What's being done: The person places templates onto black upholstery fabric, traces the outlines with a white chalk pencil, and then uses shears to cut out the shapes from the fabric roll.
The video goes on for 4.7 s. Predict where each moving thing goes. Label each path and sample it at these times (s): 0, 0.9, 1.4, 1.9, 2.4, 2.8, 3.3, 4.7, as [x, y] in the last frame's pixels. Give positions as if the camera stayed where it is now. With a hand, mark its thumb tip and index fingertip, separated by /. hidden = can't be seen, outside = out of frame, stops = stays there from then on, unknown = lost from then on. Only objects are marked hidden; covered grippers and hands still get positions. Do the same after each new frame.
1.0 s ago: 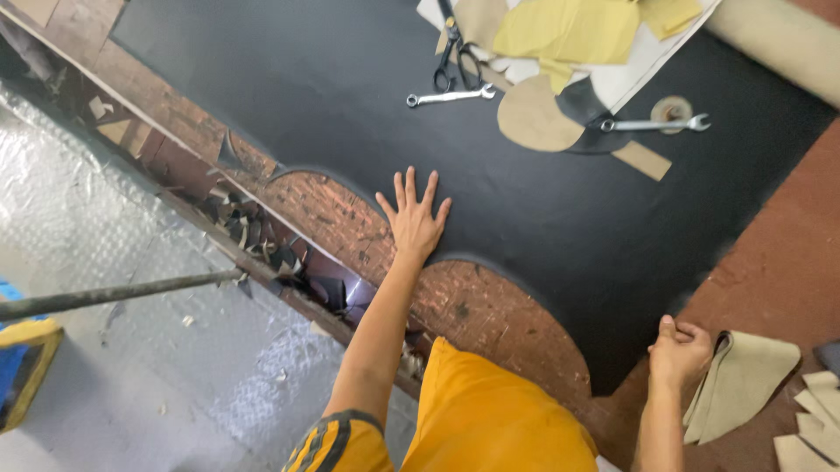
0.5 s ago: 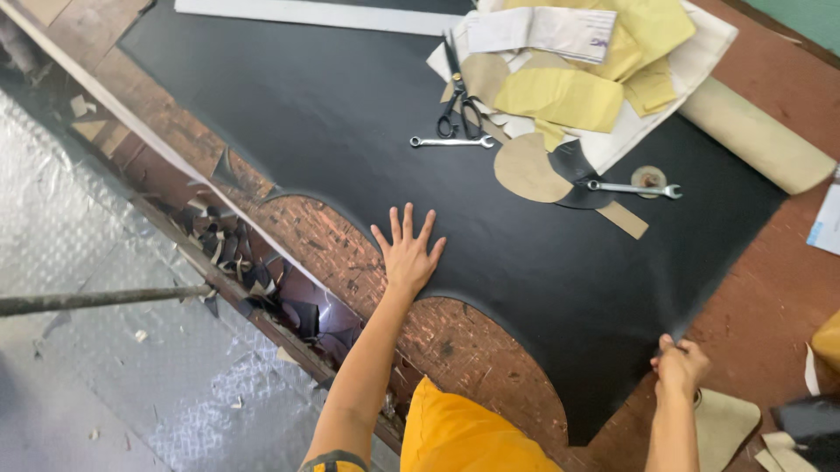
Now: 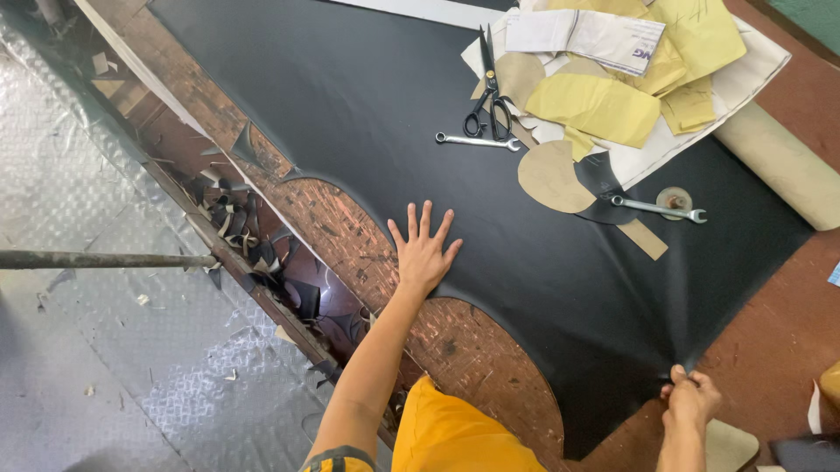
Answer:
black upholstery fabric sheet: [466, 190] [472, 202] [486, 205] [486, 205] [486, 205] [486, 205] [486, 205] [449, 111]
beige fabric roll: [781, 164] [781, 164] [781, 164] [781, 164] [781, 164] [781, 164] [781, 164] outside
left hand: [460, 241]/[450, 209] [471, 252]/[457, 220] [394, 215]/[377, 194] [395, 224]/[374, 207] [430, 239]/[416, 218] [350, 140]/[333, 122] [312, 108]/[287, 87] [216, 114]/[205, 113]
right hand: [674, 365]/[680, 368] [687, 386]/[699, 390] [634, 402]/[668, 394] [652, 392]/[679, 380] [613, 354]/[620, 338] [500, 274]/[505, 250] [438, 210]/[447, 182] outside

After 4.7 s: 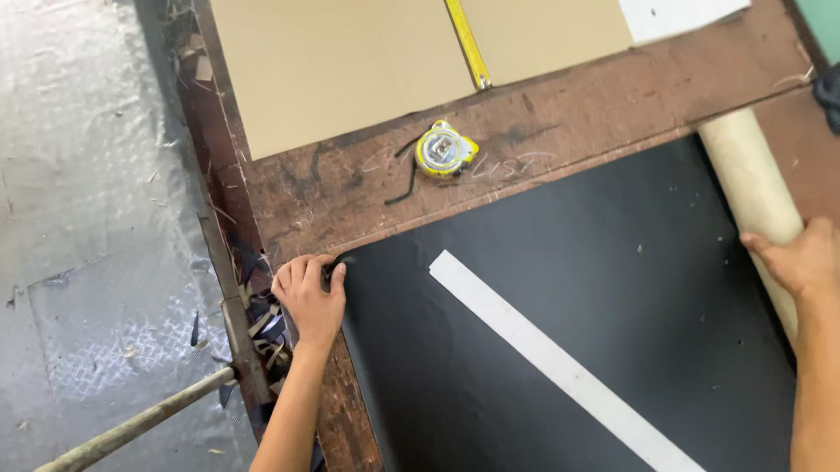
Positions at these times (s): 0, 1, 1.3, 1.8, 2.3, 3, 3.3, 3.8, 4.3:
black upholstery fabric sheet: [577, 328] [563, 284] [556, 276] [574, 270] [558, 272] stops
beige fabric roll: [764, 210] [753, 197] [751, 195] [748, 220] [726, 224] [727, 221] [726, 225] [740, 167] [746, 201]
left hand: [341, 265]/[327, 257] [335, 185]/[329, 189] [327, 184]/[325, 186] [330, 187]/[328, 181] [434, 265]/[421, 227] [444, 286]/[433, 240] [398, 246]/[380, 207] [353, 221]/[342, 191] [351, 244]/[342, 215]
right hand: [740, 246]/[797, 242] [739, 185]/[766, 180] [735, 175]/[762, 175] [724, 229]/[784, 212] [745, 315]/[794, 302] [754, 307]/[793, 312] [735, 287]/[800, 241] [738, 228]/[759, 198] [776, 230]/[786, 205]

